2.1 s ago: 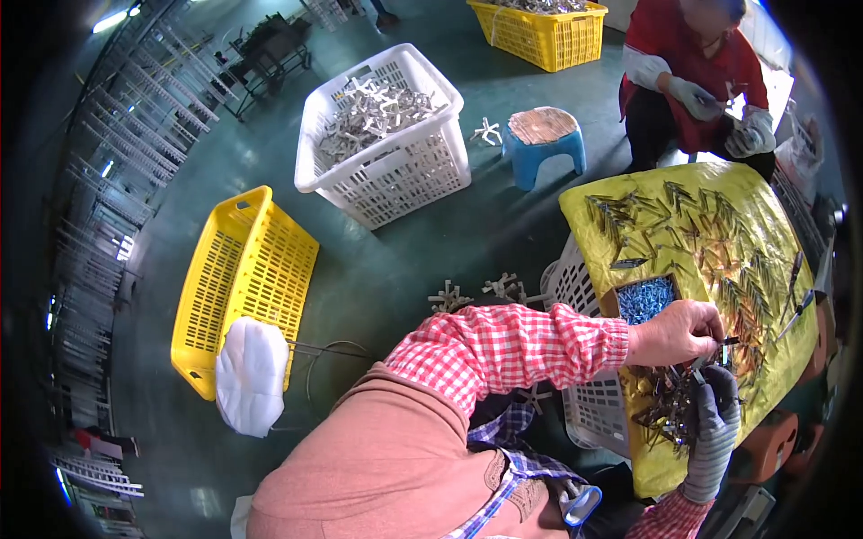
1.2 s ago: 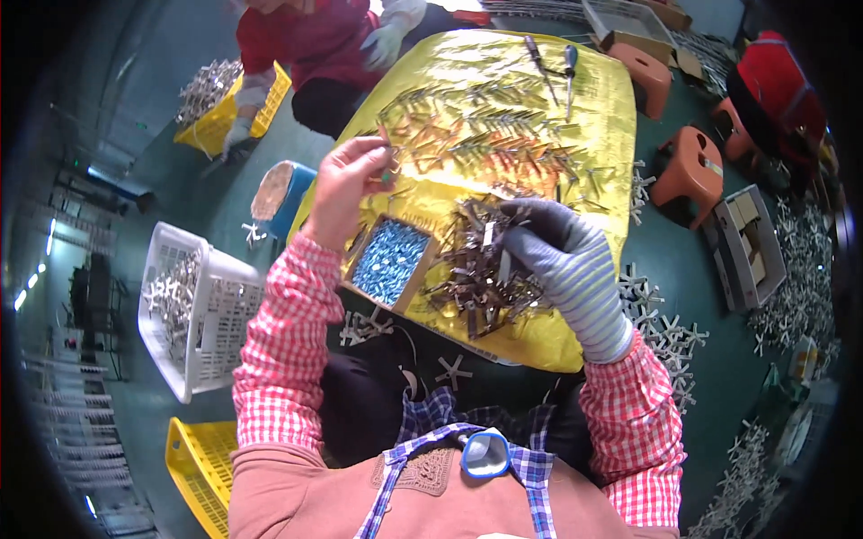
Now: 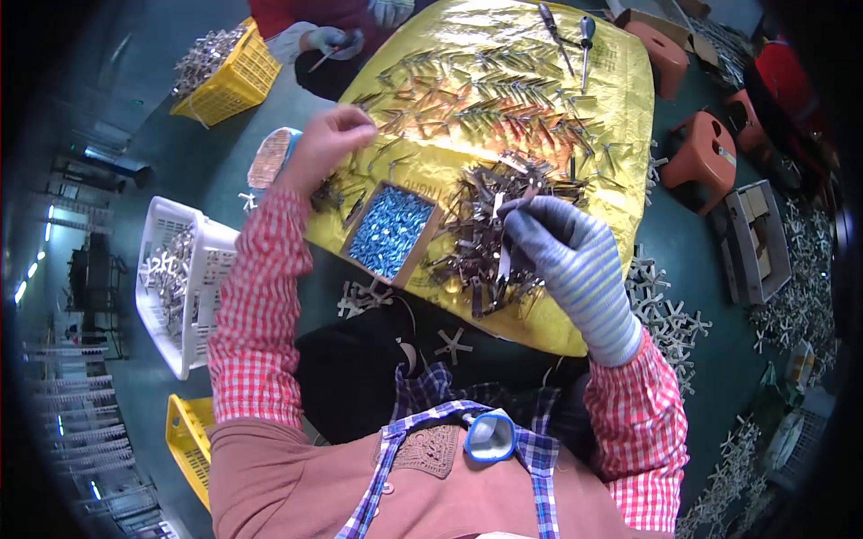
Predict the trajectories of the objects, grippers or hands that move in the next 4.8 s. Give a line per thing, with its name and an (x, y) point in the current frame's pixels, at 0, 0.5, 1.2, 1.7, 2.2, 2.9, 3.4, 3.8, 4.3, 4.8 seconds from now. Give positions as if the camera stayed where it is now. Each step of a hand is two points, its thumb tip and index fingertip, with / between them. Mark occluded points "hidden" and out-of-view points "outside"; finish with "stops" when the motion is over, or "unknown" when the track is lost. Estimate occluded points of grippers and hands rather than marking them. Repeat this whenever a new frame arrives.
V-shaped metal strip clip: (504, 256) (492, 248) (485, 250) (470, 253) (455, 267) (463, 268) (462, 263) (467, 233) (475, 243) (472, 243)
left hand: (373, 131)/(373, 129) (398, 214)/(397, 208) (402, 208)/(397, 205) (422, 232)/(420, 231) (442, 248)/(448, 244) (459, 243)/(454, 227) (464, 238)/(471, 217) (464, 243)/(475, 220) (468, 256)/(477, 237) (466, 255)/(476, 237)
right hand: (514, 218)/(505, 215) (496, 220)/(492, 217) (491, 223)/(486, 219) (482, 225)/(478, 218) (467, 240)/(463, 228) (476, 249)/(472, 231) (471, 249)/(471, 220) (479, 252)/(482, 228) (476, 257)/(480, 237) (475, 255)/(477, 233)

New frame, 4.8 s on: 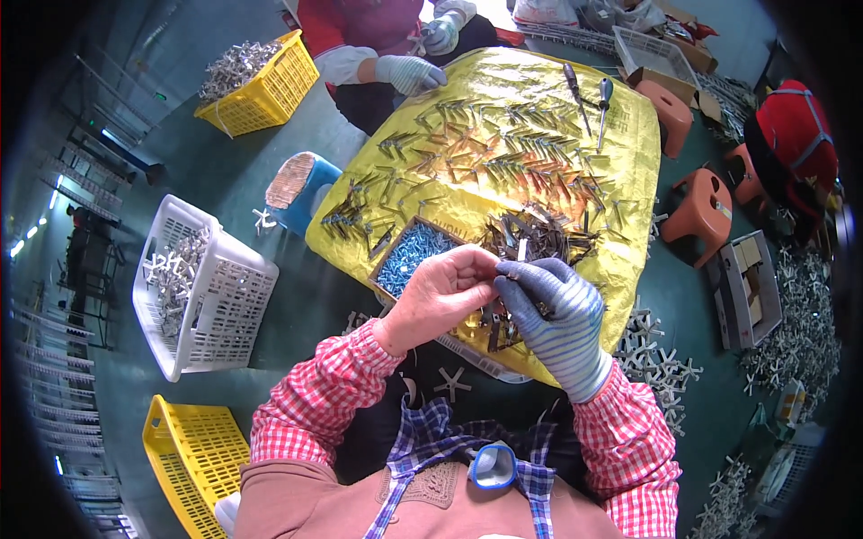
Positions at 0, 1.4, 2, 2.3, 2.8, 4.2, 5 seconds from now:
V-shaped metal strip clip: hidden (584, 221) (584, 221) (584, 221) (597, 217) (526, 246) (493, 243)
left hand: (493, 287)/(504, 272) (362, 149)/(357, 145) (416, 273)/(413, 268) (431, 272)/(431, 262) (437, 280)/(437, 270) (517, 263)/(512, 258) (508, 284)/(503, 270)
right hand: (504, 286)/(508, 267) (599, 234)/(603, 223) (612, 230)/(616, 214) (590, 237)/(597, 224) (618, 219)/(621, 209) (542, 245)/(548, 196) (524, 253)/(518, 245)

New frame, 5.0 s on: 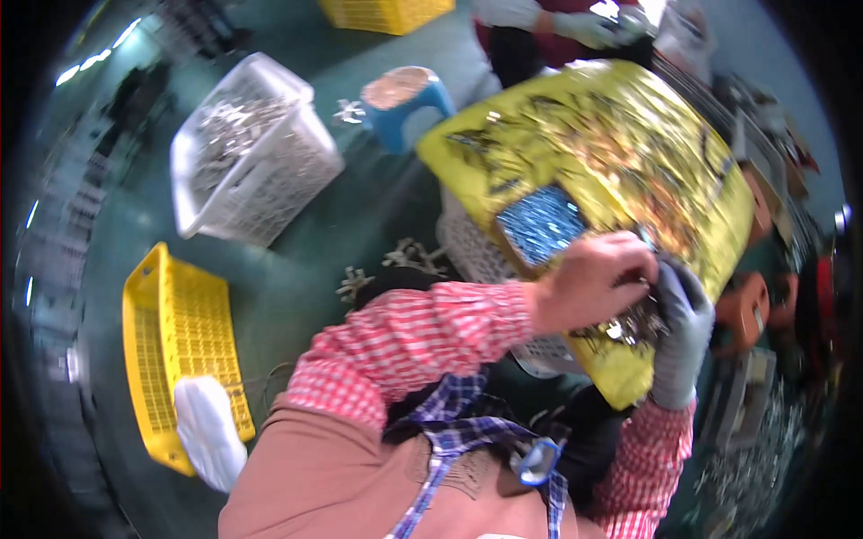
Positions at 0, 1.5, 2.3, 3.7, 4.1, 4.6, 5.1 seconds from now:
V-shaped metal strip clip: hidden (640, 283) (609, 296) (570, 175) (428, 141) (452, 139) hidden
left hand: (639, 289)/(645, 276) (541, 211)/(544, 206) (596, 265)/(596, 262) (571, 165)/(576, 155) (428, 124)/(430, 122) (449, 130)/(447, 130) (538, 206)/(543, 201)
right hand: (666, 271)/(658, 261) (642, 294)/(636, 291) (634, 281)/(626, 280) (653, 283)/(660, 260) (660, 288)/(658, 275) (649, 292)/(650, 281) (651, 281)/(645, 280)

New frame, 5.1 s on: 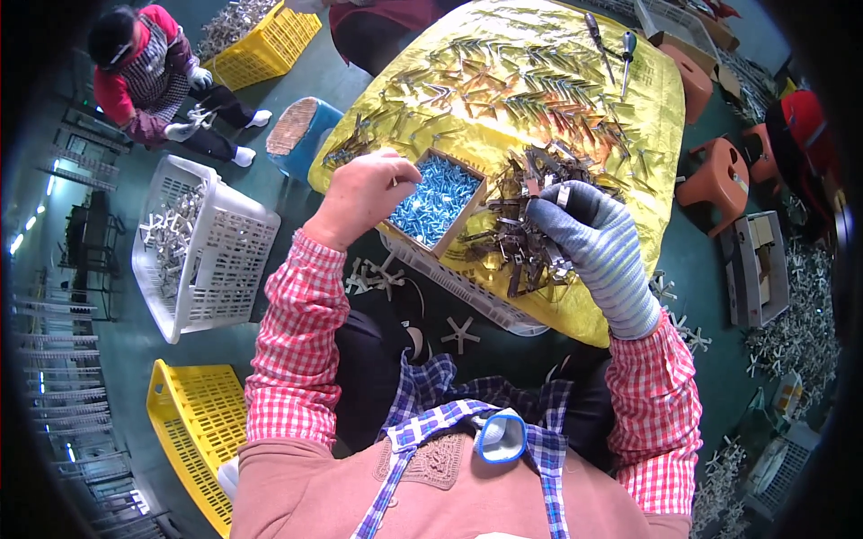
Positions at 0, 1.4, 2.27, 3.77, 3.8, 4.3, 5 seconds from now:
V-shaped metal strip clip: (562, 197) (506, 243) (509, 223) (403, 63) (402, 63) hidden hidden
V-shaped metal strip clip: hidden hidden hidden (612, 224) (611, 225) (558, 223) (536, 227)
left hand: (410, 187)/(414, 180) (494, 237)/(494, 226) (506, 237)/(507, 205) (404, 58)/(403, 57) (400, 58)/(398, 56) (435, 180)/(432, 177) (455, 195)/(460, 190)
right hand: (540, 205)/(539, 206) (520, 219)/(514, 205) (524, 236)/(530, 206) (616, 196)/(617, 189) (615, 193)/(616, 186) (578, 193)/(570, 186) (551, 193)/(546, 188)

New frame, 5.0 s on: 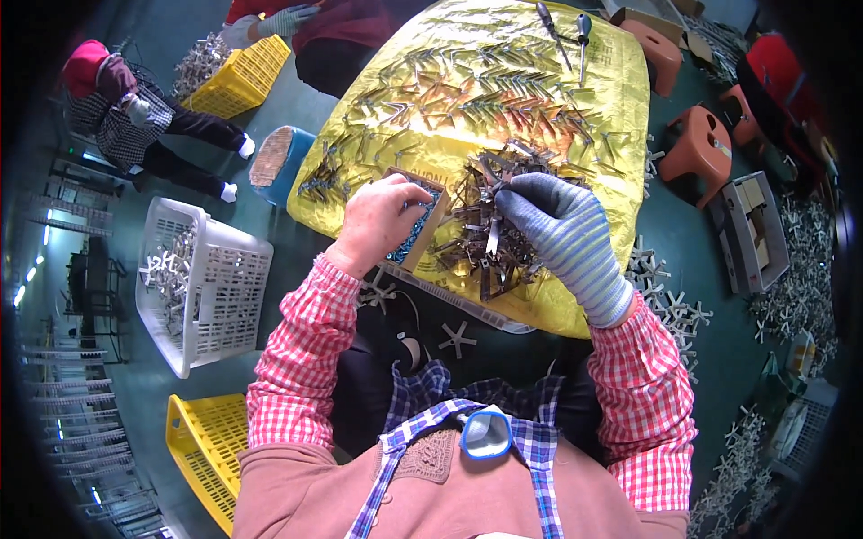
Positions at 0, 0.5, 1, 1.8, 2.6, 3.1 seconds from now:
V-shaped metal strip clip: (494, 232) (477, 241) (468, 249) (495, 220) (430, 163) hidden
left hand: (421, 209)/(426, 203) (435, 214)/(442, 207) (443, 230)/(457, 219) (490, 232)/(487, 224) (421, 171)/(423, 157) (358, 74)/(359, 71)
right hand: (504, 196)/(500, 192) (490, 212)/(487, 203) (481, 218)/(479, 209) (503, 226)/(496, 209) (493, 226)/(496, 187) (534, 232)/(536, 204)

